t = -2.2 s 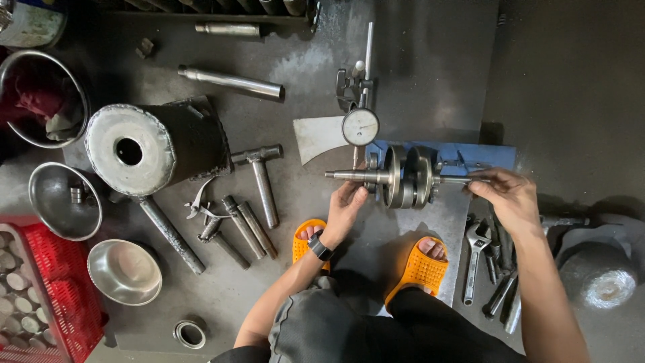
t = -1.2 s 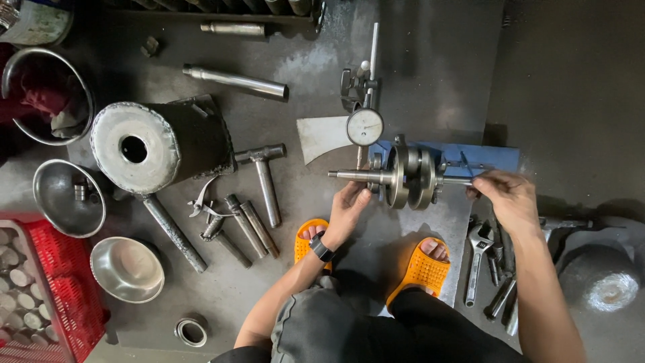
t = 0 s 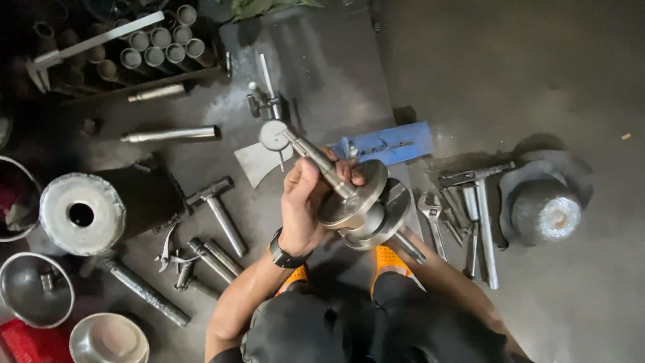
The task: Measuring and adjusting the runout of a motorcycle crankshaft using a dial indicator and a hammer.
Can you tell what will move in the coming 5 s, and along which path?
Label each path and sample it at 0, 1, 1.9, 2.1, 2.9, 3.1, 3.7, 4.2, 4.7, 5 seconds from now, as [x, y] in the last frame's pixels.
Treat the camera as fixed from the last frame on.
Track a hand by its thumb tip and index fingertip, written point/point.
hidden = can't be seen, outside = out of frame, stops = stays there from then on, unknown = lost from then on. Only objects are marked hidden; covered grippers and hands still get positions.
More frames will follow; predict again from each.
steel motorcycle crankshaft with connecting rod: [367, 206] outside hidden hidden hidden hidden hidden hidden hidden hidden
steel motorcycle crankshaft with connecting rod: hidden hidden [519, 213] [482, 212] [349, 177] [333, 173] [328, 165] stops
left hand: [304, 162]/[333, 160] [410, 161]/[405, 146] [470, 202]/[480, 180] [445, 232]/[449, 170] [288, 199]/[289, 186] [286, 191]/[289, 194] [291, 179]/[291, 182] [296, 185]/[295, 165] stops
right hand: [393, 176]/[386, 185] outside [571, 220]/[559, 197] [532, 210]/[522, 179] [403, 184]/[394, 163] [379, 172]/[372, 160] [364, 161]/[366, 152] [383, 150]/[382, 159] [384, 162]/[381, 149] [381, 163]/[379, 146]

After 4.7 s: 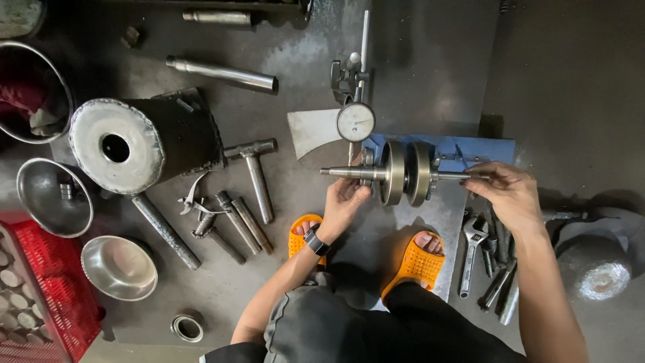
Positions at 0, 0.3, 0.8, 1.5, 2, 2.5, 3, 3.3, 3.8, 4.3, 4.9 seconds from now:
steel motorcycle crankshaft with connecting rod: [406, 173] [406, 173] [405, 174] [400, 176] [406, 172] [390, 234] [421, 323] [411, 248] [409, 186] [406, 181] [406, 179]
left hand: [368, 192]/[364, 162] [369, 192]/[366, 163] [360, 173]/[356, 161] [361, 175]/[360, 161] [361, 173]/[354, 166] [259, 216]/[268, 204] [378, 254]/[406, 274] [342, 234]/[363, 200] [360, 194]/[355, 191] [364, 185]/[360, 182] [370, 192]/[366, 178]
right hand: [469, 187]/[470, 171] [466, 189]/[472, 170] [464, 144]/[455, 124] [381, 143]/[379, 150] [388, 134]/[410, 143] [408, 261]/[420, 258] [533, 336]/[570, 313] [457, 281]/[457, 256] [449, 195]/[452, 181] [443, 190]/[451, 176] [469, 171]/[460, 193]

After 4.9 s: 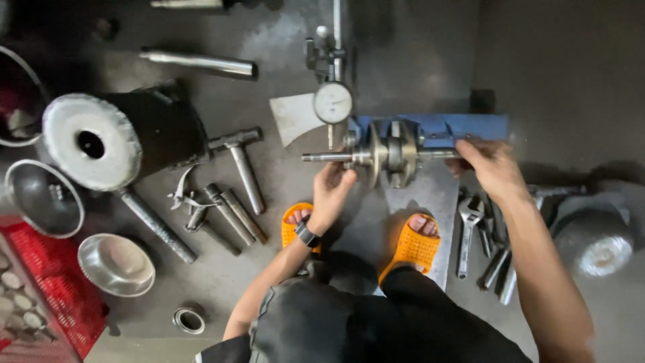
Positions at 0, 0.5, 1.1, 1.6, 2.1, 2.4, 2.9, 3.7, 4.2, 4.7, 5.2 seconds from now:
steel motorcycle crankshaft with connecting rod: [392, 154] [392, 155] [395, 154] [395, 153] [395, 153] [395, 153] [396, 154] [394, 153] [393, 154] [406, 201] [510, 272]
left hand: [355, 170]/[352, 156] [352, 176]/[346, 145] [355, 174]/[355, 157] [355, 174]/[354, 152] [354, 172]/[355, 156] [353, 173]/[353, 152] [351, 172]/[351, 152] [351, 172]/[351, 151] [341, 169]/[335, 152] [328, 166]/[355, 165] [496, 216]/[507, 225]
right hand: [457, 142]/[449, 166] [456, 161]/[455, 148] [466, 145]/[471, 155] [461, 158]/[456, 140] [460, 160]/[460, 149] [456, 166]/[457, 137] [460, 159]/[459, 149] [462, 151]/[456, 152] [455, 164]/[455, 141] [452, 231]/[461, 228] [518, 340]/[520, 207]

